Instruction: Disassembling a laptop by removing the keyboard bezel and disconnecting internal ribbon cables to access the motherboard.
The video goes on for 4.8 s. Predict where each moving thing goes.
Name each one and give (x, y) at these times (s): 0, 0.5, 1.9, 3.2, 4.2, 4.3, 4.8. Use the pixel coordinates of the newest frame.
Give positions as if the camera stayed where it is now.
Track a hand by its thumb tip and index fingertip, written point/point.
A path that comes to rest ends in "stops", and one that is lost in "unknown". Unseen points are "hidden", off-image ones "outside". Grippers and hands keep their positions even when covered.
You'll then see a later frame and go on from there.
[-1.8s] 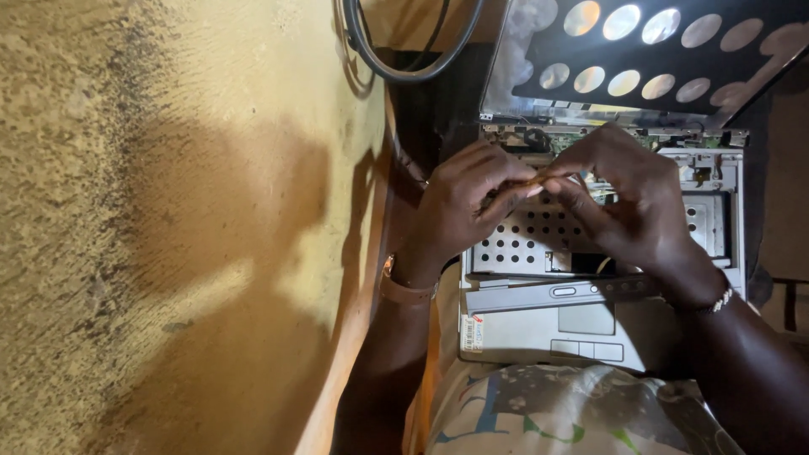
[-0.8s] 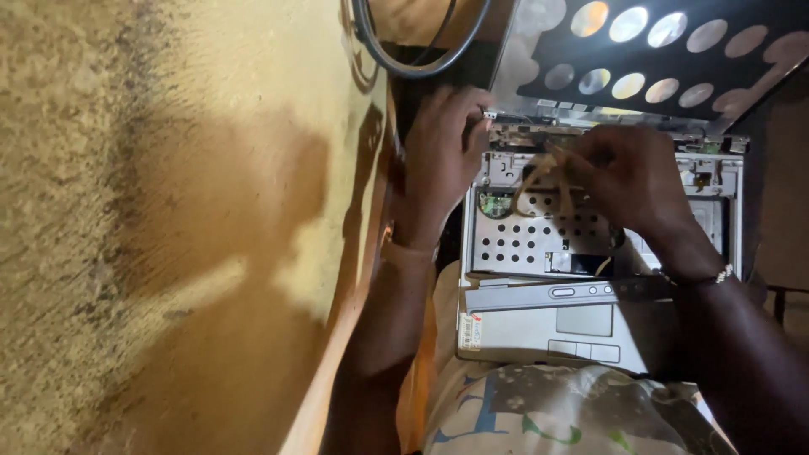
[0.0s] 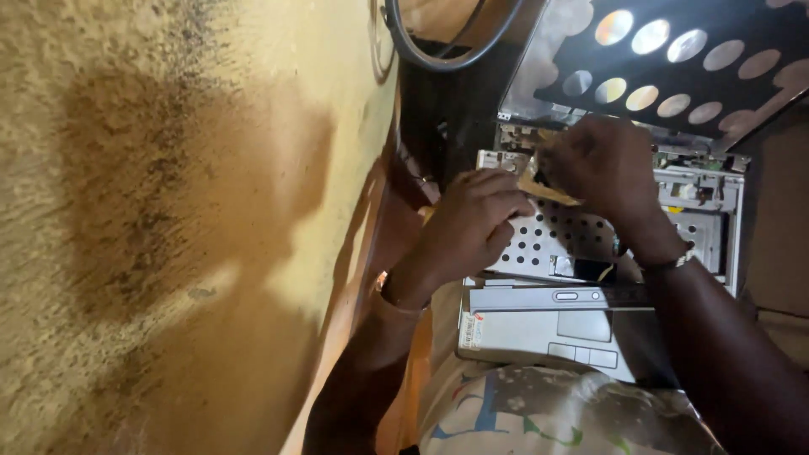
orange ribbon cable: (536, 185) (522, 163) (534, 173) hidden (538, 159) (534, 167) (555, 171)
left hand: (507, 220)/(532, 212) (499, 133)/(509, 120) (527, 129)/(532, 130) (533, 140)/(536, 126) (540, 136)/(540, 121) (541, 135)/(543, 123) (556, 151)/(544, 158)
right hand: (561, 147)/(572, 158) (538, 151)/(549, 164) (541, 154)/(549, 173) (541, 154)/(551, 162) (535, 165)/(540, 157) (536, 171)/(537, 156) (578, 192)/(553, 157)

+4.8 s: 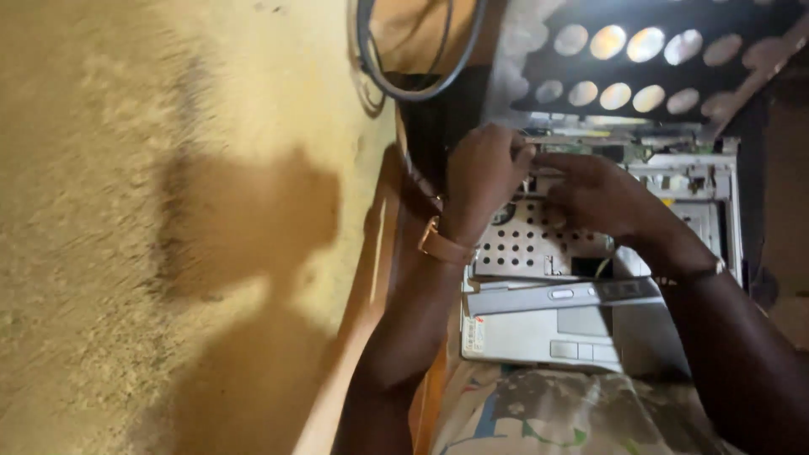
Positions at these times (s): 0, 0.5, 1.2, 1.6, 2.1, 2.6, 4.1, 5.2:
orange ribbon cable: (531, 171) (535, 165) (543, 161) (586, 139) (592, 151) (596, 148) (592, 156) (563, 153)
partly disassembled silver laptop: (603, 202) (603, 204) (613, 208) (618, 202) (630, 213) (630, 216) (636, 227) (614, 220)
gray keyboard bezel strip: (579, 294) (579, 294) (579, 294) (591, 282) (595, 272) (596, 265) (582, 279) (582, 279)
left hand: (530, 153)/(521, 160) (523, 146)/(524, 147) (534, 150)/(533, 142) (543, 148)/(533, 156) (544, 149)/(536, 150) (543, 149)/(538, 148) (537, 159)/(541, 156) (554, 160)/(552, 169)
right hand: (551, 188)/(528, 158) (531, 200)/(543, 145) (535, 203)/(541, 148) (669, 131)/(658, 106) (653, 155)/(643, 152) (656, 146)/(647, 161) (646, 163)/(645, 168) (581, 155)/(569, 141)

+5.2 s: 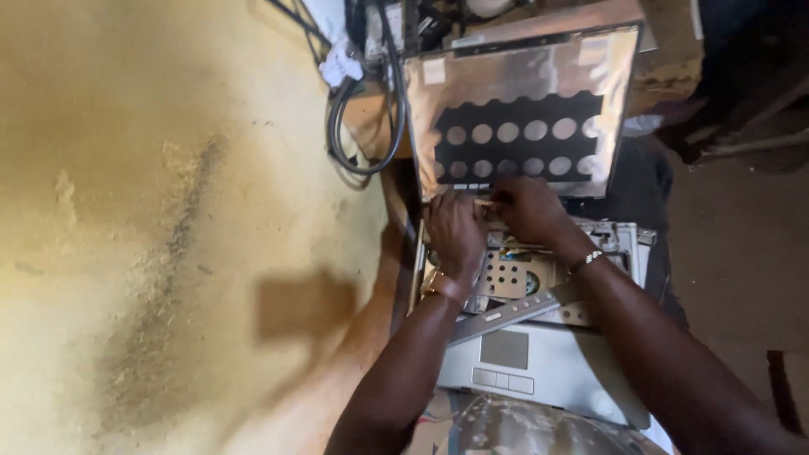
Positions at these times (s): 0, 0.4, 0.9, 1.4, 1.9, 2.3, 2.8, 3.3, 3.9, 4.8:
orange ribbon cable: (483, 202) (482, 195) (475, 189) (471, 197) (476, 199) (480, 200) (449, 202) (446, 195) (456, 198) (482, 210)
left hand: (473, 207)/(472, 213) (475, 205)/(471, 208) (468, 198)/(465, 198) (468, 168)/(464, 170) (473, 165)/(475, 172) (468, 186)/(460, 190) (451, 209)/(449, 194) (448, 197)/(437, 178) (454, 207)/(454, 193) (458, 204)/(455, 211)
right hand: (498, 204)/(492, 195) (497, 197)/(490, 195) (494, 193)/(489, 187) (486, 200)/(479, 188) (489, 200)/(494, 189) (498, 213)/(487, 193) (457, 194)/(469, 206) (452, 195)/(468, 203) (466, 201)/(466, 196) (474, 255)/(472, 237)

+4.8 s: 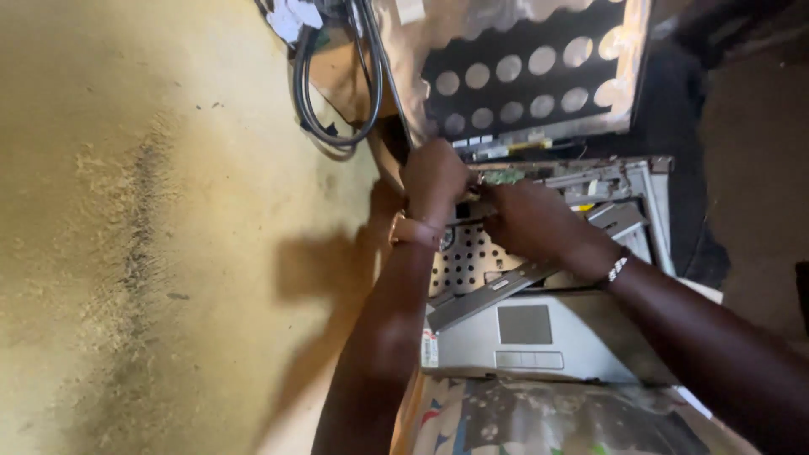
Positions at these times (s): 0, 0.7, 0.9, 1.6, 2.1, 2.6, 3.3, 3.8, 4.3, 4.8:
orange ribbon cable: (487, 168) (495, 166) (506, 165) (486, 167) (492, 165) (473, 165) (476, 161) (472, 171) (468, 171) (465, 170)
left hand: (458, 165)/(456, 173) (472, 171)/(458, 171) (466, 168)/(461, 171) (462, 173)/(460, 186) (472, 172)/(462, 176) (462, 166)/(452, 168) (461, 168)/(467, 183) (465, 173)/(466, 183) (457, 148)/(441, 154) (441, 148)/(436, 155)
right hand: (484, 223)/(479, 202) (494, 223)/(496, 211) (490, 228)/(497, 216) (499, 227)/(482, 192) (493, 231)/(480, 190) (476, 168)/(492, 168) (493, 164)/(490, 135) (490, 159)/(487, 125) (487, 180)/(489, 159) (501, 179)/(500, 148)

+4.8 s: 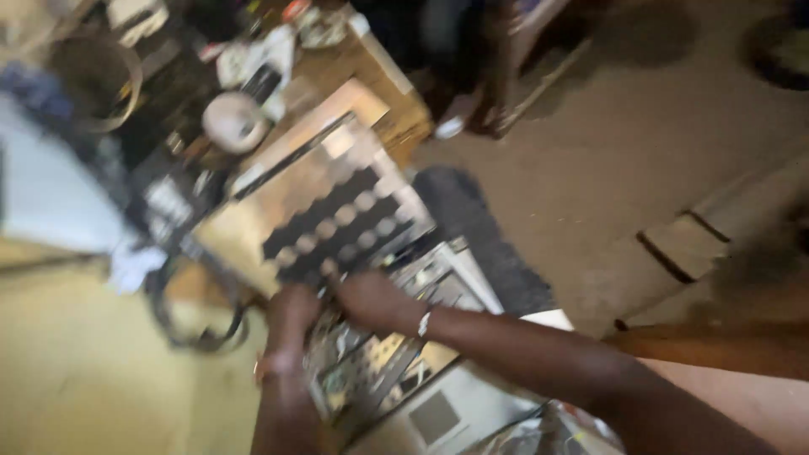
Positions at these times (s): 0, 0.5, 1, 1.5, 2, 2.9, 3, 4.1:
orange ribbon cable: (329, 307) (329, 307) (328, 309) (327, 311) (309, 322) (302, 313) (299, 316) (315, 311)
left hand: (310, 294)/(310, 300) (309, 288)/(314, 287) (311, 281)/(322, 288) (301, 315)/(299, 308) (306, 330)/(302, 321) (313, 316)/(298, 295) (312, 315)/(297, 296) (318, 313)/(307, 326)
right hand: (349, 307)/(338, 283) (343, 315)/(327, 287) (346, 311)/(326, 279) (326, 317)/(317, 285) (308, 317)/(314, 301) (301, 305)/(312, 295) (296, 306)/(308, 297) (327, 311)/(325, 303)

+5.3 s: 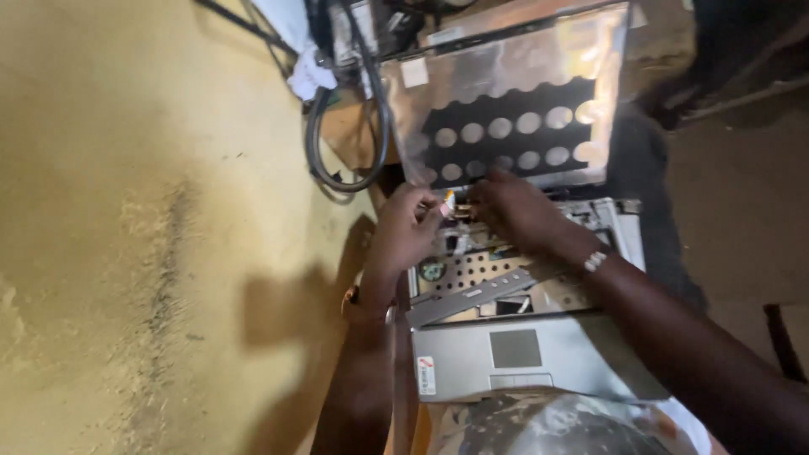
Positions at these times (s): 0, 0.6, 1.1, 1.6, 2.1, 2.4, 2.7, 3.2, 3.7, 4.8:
orange ribbon cable: (450, 202) (443, 223) (441, 229) (438, 244) (441, 254) (442, 257) (439, 256) (450, 219) (454, 223) (446, 229)
left hand: (443, 218)/(434, 214) (433, 232)/(441, 224) (434, 246)/(430, 226) (430, 248)/(430, 239) (433, 257)/(431, 251) (430, 257)/(429, 251) (427, 256)/(427, 252) (434, 237)/(427, 214) (440, 238)/(439, 207) (425, 235)/(435, 214)
right hand: (477, 215)/(472, 208) (452, 238)/(451, 227) (448, 231)/(445, 241) (445, 245)/(448, 253) (445, 260)/(443, 266) (450, 264)/(451, 249) (444, 263)/(439, 238) (454, 239)/(449, 205) (456, 244)/(459, 212) (449, 242)/(449, 220)

